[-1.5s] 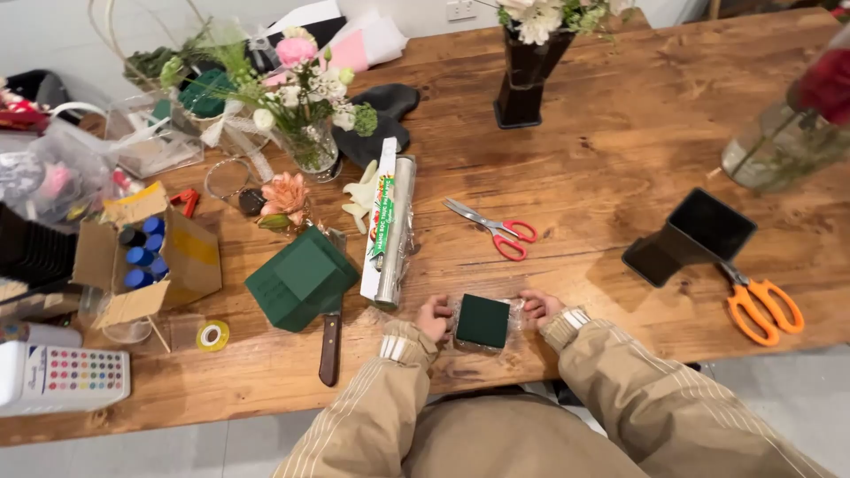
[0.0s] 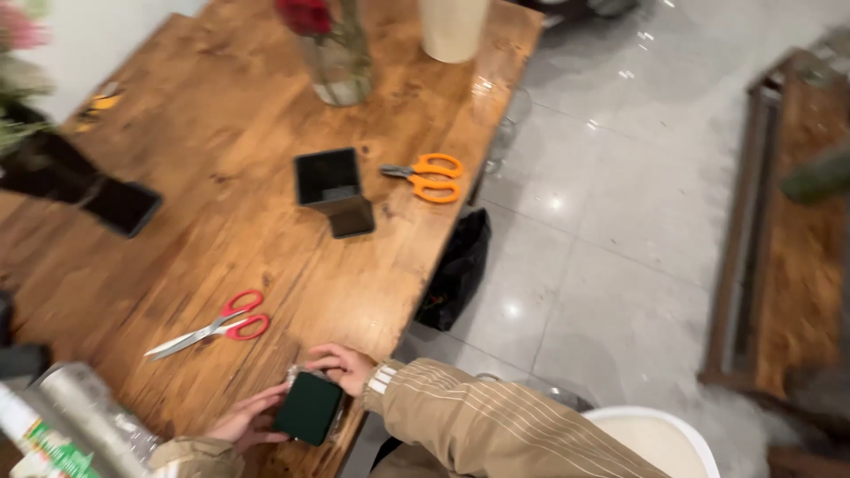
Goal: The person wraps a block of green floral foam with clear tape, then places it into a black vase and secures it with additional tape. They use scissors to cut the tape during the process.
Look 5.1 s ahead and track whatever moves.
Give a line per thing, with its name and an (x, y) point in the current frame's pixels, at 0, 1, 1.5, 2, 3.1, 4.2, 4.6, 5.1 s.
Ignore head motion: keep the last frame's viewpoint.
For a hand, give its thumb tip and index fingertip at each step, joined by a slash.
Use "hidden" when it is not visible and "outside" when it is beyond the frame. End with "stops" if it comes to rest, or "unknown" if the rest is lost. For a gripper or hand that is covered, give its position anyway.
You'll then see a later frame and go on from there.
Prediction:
green floral foam block with plastic-wrapped base: (309, 408) (313, 416) (308, 407) (300, 392) (315, 400) (344, 471) stops
left hand: (277, 398)/(291, 385) (259, 410)/(290, 395) (248, 413)/(278, 395) (246, 465)/(245, 453) outside outside outside outside
right hand: (329, 370)/(309, 354) (322, 394)/(306, 390) (357, 398)/(285, 389) (345, 411)/(294, 379) (353, 420)/(289, 390) outside outside outside

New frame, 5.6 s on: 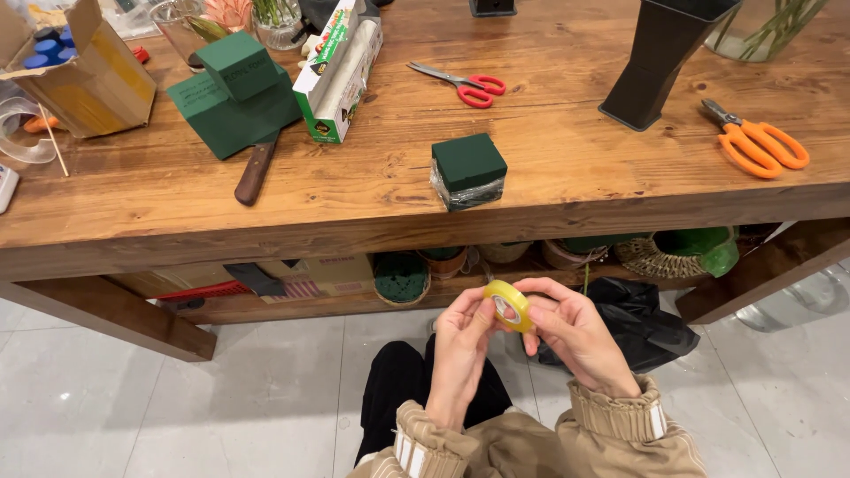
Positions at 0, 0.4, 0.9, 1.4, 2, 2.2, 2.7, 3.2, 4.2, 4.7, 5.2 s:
yellowish roll of clear tape: (507, 305) (500, 311) (503, 309) (502, 310) (497, 309) (497, 311) (498, 311) (496, 311) (485, 308) stops
left hand: (492, 299)/(502, 291) (488, 305)/(495, 280) (497, 308)/(491, 278) (489, 306)/(492, 285) (483, 306)/(486, 284) (483, 306)/(486, 285) (483, 307)/(487, 287) (487, 306)/(487, 288) (475, 302)/(471, 290) stops
right hand: (527, 311)/(510, 290) (517, 311)/(506, 287) (514, 313)/(508, 287) (517, 312)/(512, 287) (516, 321)/(509, 307) (516, 321)/(510, 311) (521, 322)/(510, 314) (518, 313)/(508, 290) (497, 320)/(502, 297) (496, 319)/(501, 301) (497, 317)/(515, 322)

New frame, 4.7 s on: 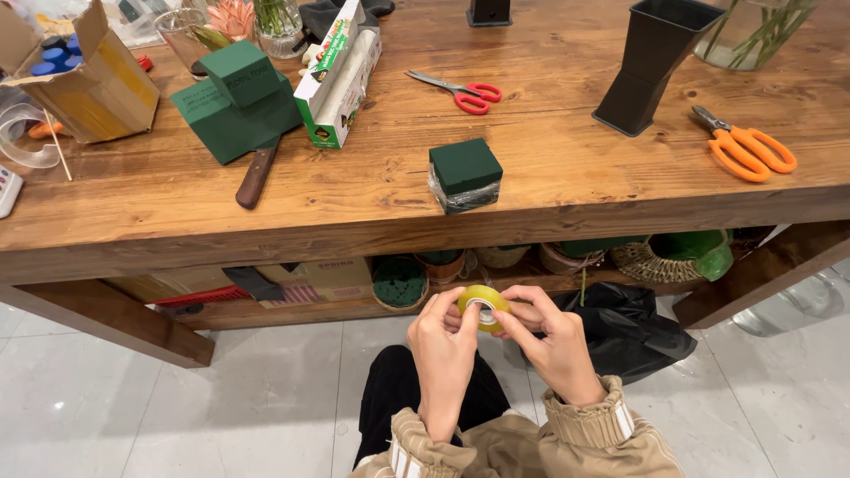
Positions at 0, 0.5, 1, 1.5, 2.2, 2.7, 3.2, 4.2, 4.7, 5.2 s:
green floral foam block with plastic-wrapped base: (465, 174) (465, 174) (465, 174) (465, 174) (465, 174) (465, 174) (465, 174) (472, 170) (494, 177) (497, 177)
yellowish roll of clear tape: (483, 309) (484, 309) (487, 316) (488, 318) (486, 311) (448, 260) (386, 211) (420, 175) (443, 204) (414, 176)
left hand: (473, 304)/(469, 292) (474, 304)/(470, 292) (477, 311)/(477, 295) (478, 315)/(475, 301) (475, 312)/(486, 314) (474, 274)/(445, 270) (408, 222)/(389, 220) (436, 182)/(419, 182) (466, 216)/(439, 210) (433, 191)/(413, 182)
right hand: (496, 320)/(500, 302) (497, 318)/(514, 323) (514, 317)/(506, 307) (515, 307)/(513, 317) (520, 266)/(517, 255) (503, 229)/(504, 217) (520, 192)/(527, 182) (438, 203)/(527, 147) (502, 222)/(532, 125) (516, 217)/(523, 124)

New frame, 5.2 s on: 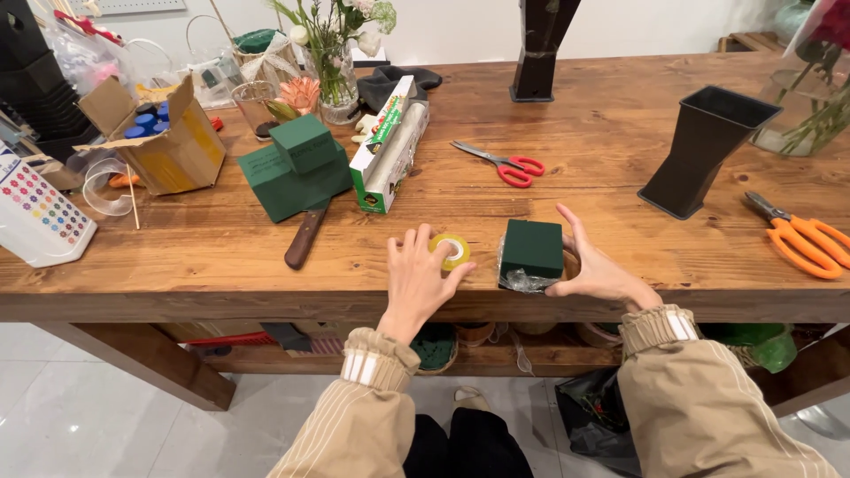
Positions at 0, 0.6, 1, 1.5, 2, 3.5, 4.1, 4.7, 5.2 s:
green floral foam block with plastic-wrapped base: (531, 255) (537, 238) (538, 243) (546, 254) (549, 254) (575, 251) (584, 237) (599, 248) (600, 247)
yellowish roll of clear tape: (449, 251) (490, 246) (491, 257) (461, 252) (501, 227) (499, 228) (536, 248) (496, 255) (546, 217)
left hand: (467, 266)/(447, 256) (513, 259)/(486, 250) (518, 274)/(483, 262) (477, 270)/(460, 258) (510, 251)/(496, 233) (521, 250)/(501, 236) (562, 263)/(533, 266) (512, 270)/(497, 260) (559, 243)/(548, 224)
right hand: (549, 298)/(559, 206) (535, 296)/(607, 214) (525, 279)/(603, 214) (553, 295)/(601, 214) (556, 296)/(589, 208) (584, 292)/(625, 215) (604, 273)/(655, 197) (597, 288)/(641, 198) (597, 291)/(627, 201)

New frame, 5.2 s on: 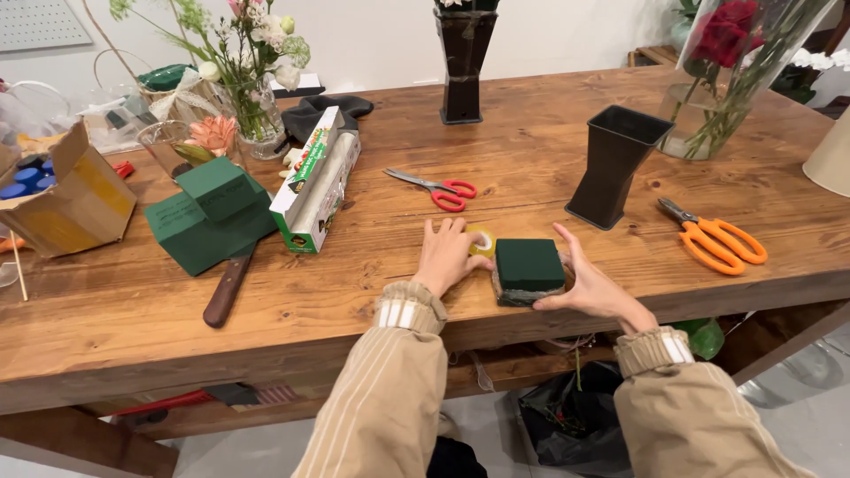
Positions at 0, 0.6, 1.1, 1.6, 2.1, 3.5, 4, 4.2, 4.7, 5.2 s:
green floral foam block with plastic-wrapped base: (529, 270) (546, 267) (551, 271) (548, 271) (544, 274) (556, 273) (557, 263) (559, 263) (561, 278) (561, 278)
yellowish roll of clear tape: (479, 242) (530, 311) (531, 330) (458, 268) (486, 248) (477, 253) (510, 277) (516, 284) (462, 305) (492, 248)
left hand: (494, 266)/(482, 247) (551, 323)/(522, 319) (555, 361)/(526, 341) (472, 282)/(457, 271) (501, 273)/(486, 251) (493, 272)/(476, 255) (527, 294)/(510, 289) (533, 301)/(512, 297) (479, 317)/(460, 309) (505, 267)/(488, 248)
right hand: (530, 315)/(549, 222) (554, 301)/(632, 260) (531, 301)/(618, 246) (537, 302)/(615, 245) (540, 312)/(604, 239) (563, 316)/(609, 242) (596, 284)/(640, 212) (569, 308)/(630, 225) (569, 320)/(595, 228) (572, 319)/(586, 232)

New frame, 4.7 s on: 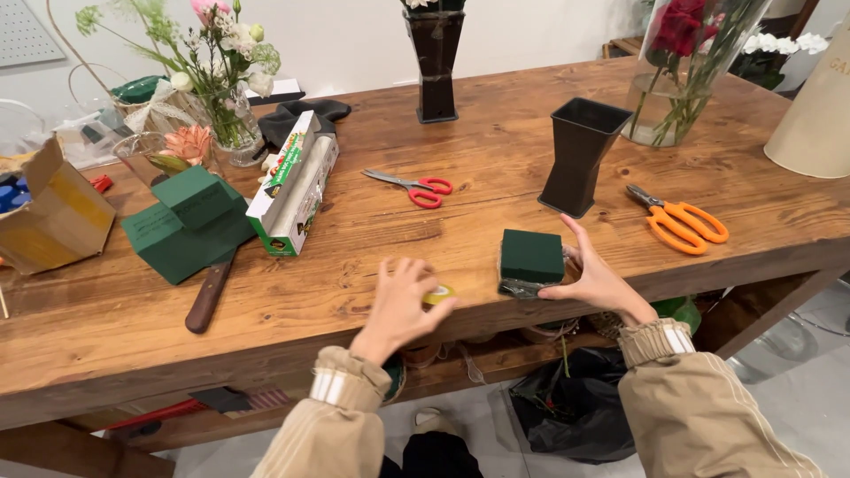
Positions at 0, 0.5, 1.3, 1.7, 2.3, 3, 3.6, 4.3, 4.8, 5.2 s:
green floral foam block with plastic-wrapped base: (531, 263) (531, 263) (539, 255) (544, 250) (540, 255) (523, 267) (529, 264) (532, 265) (530, 243) (528, 252)
yellowish roll of clear tape: (438, 293) (468, 239) (493, 278) (512, 306) (453, 256) (475, 267) (492, 308) (478, 233) (475, 249) (470, 258)
left hand: (455, 304)/(436, 298) (481, 256)/(465, 239) (513, 292)/(493, 283) (525, 332)/(504, 313) (466, 273)/(448, 259) (483, 286)/(475, 276) (519, 322)/(492, 308) (493, 254)/(476, 235) (494, 258)/(475, 251) (482, 276)/(464, 262)
right hand: (539, 301)/(561, 213) (542, 301)/(553, 217) (556, 295)/(586, 208) (516, 286)/(599, 224) (532, 289)/(589, 221) (546, 304)/(561, 202) (534, 304)/(576, 218) (540, 307)/(561, 213) (520, 284)/(594, 210) (536, 291)/(564, 209)

